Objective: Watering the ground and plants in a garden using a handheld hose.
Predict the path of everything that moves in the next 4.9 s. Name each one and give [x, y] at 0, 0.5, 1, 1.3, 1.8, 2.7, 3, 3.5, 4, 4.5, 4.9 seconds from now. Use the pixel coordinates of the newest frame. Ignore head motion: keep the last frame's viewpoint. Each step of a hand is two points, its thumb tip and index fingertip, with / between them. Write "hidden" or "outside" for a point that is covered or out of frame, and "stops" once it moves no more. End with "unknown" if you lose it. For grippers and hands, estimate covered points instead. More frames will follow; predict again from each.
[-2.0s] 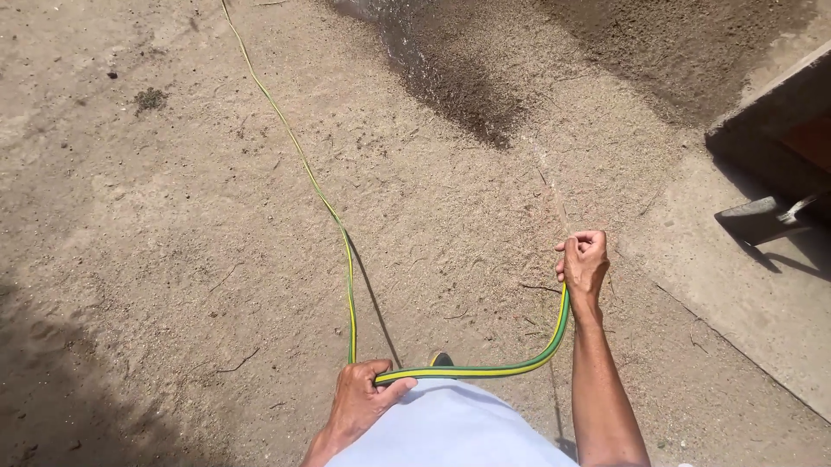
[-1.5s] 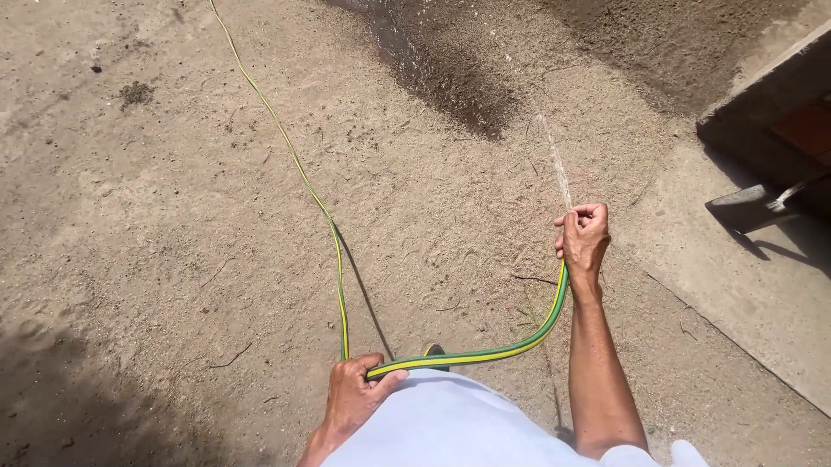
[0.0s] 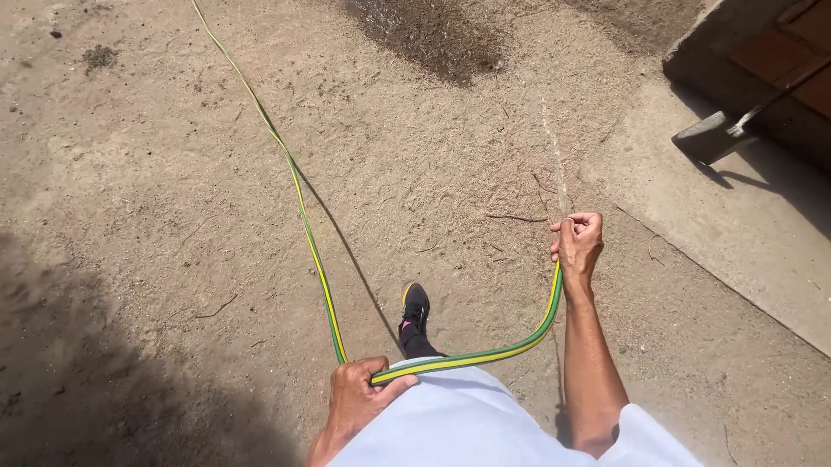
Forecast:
green and yellow garden hose: [478, 358] [502, 429] [503, 359] [517, 310] [532, 271] [474, 259] [481, 249] [479, 255] [475, 267] [493, 251] [486, 258]
left hand: [415, 375]/[382, 389] [434, 445]/[394, 459] [441, 356]/[396, 364] [461, 300]/[419, 301] [458, 266]/[421, 270] [406, 243]/[377, 253] [405, 239]/[378, 249] [405, 241]/[377, 250] [408, 245]/[370, 250] stops
right hand: [570, 214]/[575, 214] [601, 290]/[607, 287] [604, 258]/[609, 255] [616, 242]/[620, 240] [671, 175]/[674, 176] [589, 192]/[595, 192] [621, 168]/[624, 168] [610, 184]/[613, 183] [585, 211]/[590, 211] [643, 168]/[645, 168] [612, 194]/[615, 192]

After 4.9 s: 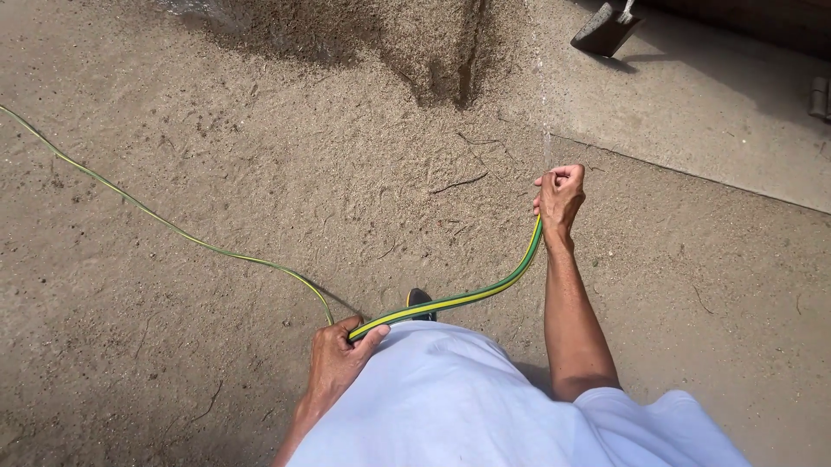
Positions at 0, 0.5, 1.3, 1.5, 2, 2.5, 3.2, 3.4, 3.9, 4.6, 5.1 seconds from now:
green and yellow garden hose: [460, 300] [458, 307] [467, 293] [461, 297] [463, 299] [471, 287] [464, 300] [469, 293] [463, 305] [465, 299] [471, 297]
left hand: [384, 327]/[350, 349] [389, 329]/[350, 350] [389, 323]/[356, 346] [388, 324]/[353, 347] [389, 323]/[355, 347] [390, 321]/[361, 344] [389, 321]/[355, 341] [389, 322]/[360, 343] [391, 327]/[368, 348] [397, 323]/[361, 346] [399, 321]/[363, 341]
right hand: [551, 176]/[553, 174] [545, 193]/[549, 191] [564, 160]/[568, 161] [542, 187]/[546, 188] [560, 171]/[566, 172] [582, 148]/[584, 148] [573, 165]/[579, 166] [580, 163]/[584, 164] [558, 194]/[564, 195] [556, 193]/[562, 192] [572, 173]/[576, 174]

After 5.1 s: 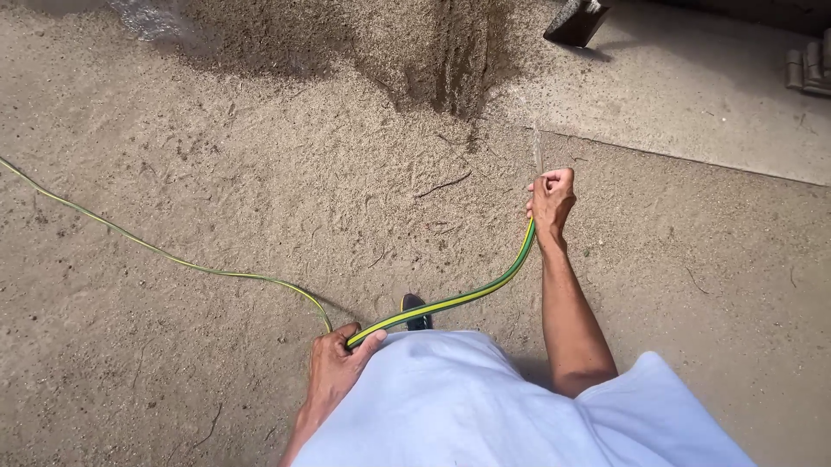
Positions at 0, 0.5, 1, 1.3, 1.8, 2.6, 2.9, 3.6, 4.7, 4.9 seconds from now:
green and yellow garden hose: [454, 301] [449, 295] [443, 304] [433, 307] [435, 304] [415, 304] [429, 307] [426, 310] [407, 299] [409, 300]
left hand: [382, 332]/[348, 355] [378, 329]/[349, 355] [374, 332]/[340, 358] [366, 335]/[338, 363] [369, 336]/[340, 363] [351, 347]/[324, 381] [363, 345]/[331, 378] [362, 349]/[331, 383] [350, 348]/[325, 384] [349, 347]/[327, 383]
right hand: [546, 168]/[550, 169] [531, 174]/[535, 174] [507, 201]/[512, 200] [484, 189]/[490, 189] [494, 195]/[501, 197] [444, 178]/[448, 177] [476, 189]/[483, 189] [454, 182]/[458, 180] [426, 158]/[431, 154] [426, 159]/[430, 155]

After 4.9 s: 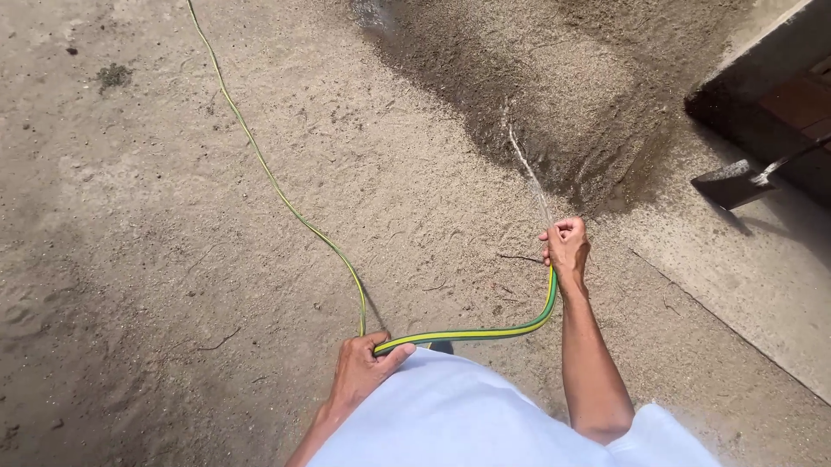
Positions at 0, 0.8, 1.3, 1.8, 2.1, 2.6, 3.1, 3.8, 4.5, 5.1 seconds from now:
green and yellow garden hose: [475, 335] [487, 350] [490, 346] [488, 346] [492, 349] [508, 358] [505, 355] [517, 357] [528, 367] [526, 374]
left hand: [409, 343]/[375, 361] [418, 349]/[380, 363] [423, 347]/[381, 359] [416, 346]/[378, 359] [421, 348]/[383, 360] [430, 351]/[389, 357] [427, 352]/[390, 361] [433, 344]/[393, 347] [446, 355]/[407, 358] [460, 359]/[421, 365]
right hand: [552, 224]/[557, 223] [564, 247]/[569, 246] [585, 250]/[588, 250] [573, 234]/[576, 234] [590, 250]/[599, 253] [641, 264]/[645, 265] [629, 268]/[634, 268] [670, 263]/[676, 263] [690, 269]/[695, 271] [642, 290]/[647, 290]

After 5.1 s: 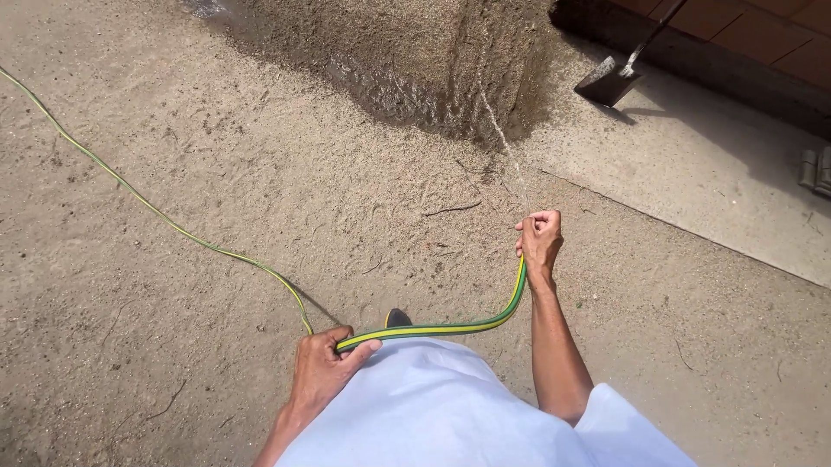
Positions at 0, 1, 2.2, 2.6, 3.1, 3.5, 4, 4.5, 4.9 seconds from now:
green and yellow garden hose: [447, 330] [464, 308] [358, 299] [317, 302] [308, 300] [347, 279] [376, 279] [361, 295] [355, 286]
left hand: [377, 341]/[339, 362] [394, 324]/[361, 346] [276, 306]/[265, 320] [239, 306]/[205, 321] [229, 311]/[204, 323] [265, 288]/[234, 303] [290, 281]/[256, 294] [269, 296]/[260, 309] [264, 294]/[244, 310]
right hand: [533, 213]/[537, 212] [549, 183]/[553, 182] [493, 162]/[497, 164] [460, 165]/[462, 167] [453, 154]/[454, 155] [485, 136]/[488, 136] [508, 139]/[509, 136] [469, 169]/[472, 167] [470, 144]/[473, 143]

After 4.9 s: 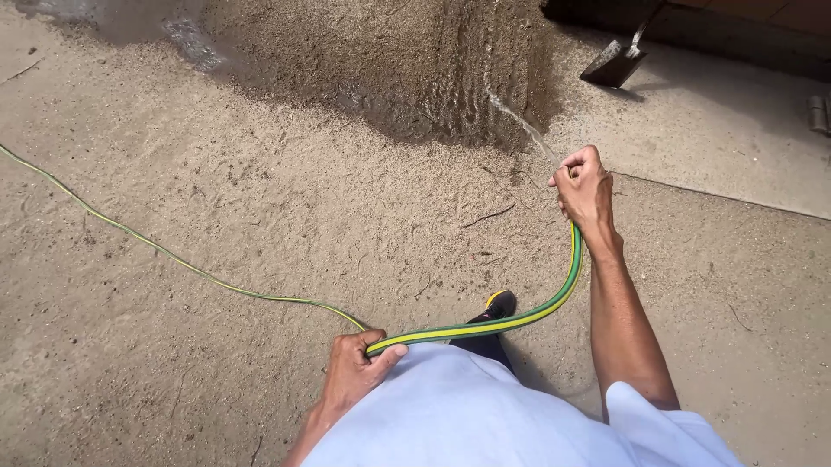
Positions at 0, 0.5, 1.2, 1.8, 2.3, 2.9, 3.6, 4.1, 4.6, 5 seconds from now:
green and yellow garden hose: [491, 327] [513, 311] [496, 341] [490, 319] [493, 309] [478, 304] [580, 233] [600, 221] [584, 211] [575, 216]
left hand: [403, 352]/[382, 371] [428, 340]/[389, 364] [402, 373]/[365, 393] [404, 353]/[370, 378] [407, 341]/[370, 365] [397, 339]/[360, 363] [523, 258]/[486, 277] [557, 251]/[530, 276] [543, 252]/[521, 282] [526, 259]/[505, 290]
right hand: [571, 168]/[574, 167] [607, 133]/[609, 130] [592, 156]/[592, 154] [543, 153]/[544, 150] [577, 122]/[579, 116] [529, 148]/[532, 143] [572, 108]/[573, 105] [561, 105]/[561, 101] [543, 78]/[543, 76] [533, 66]/[534, 64]

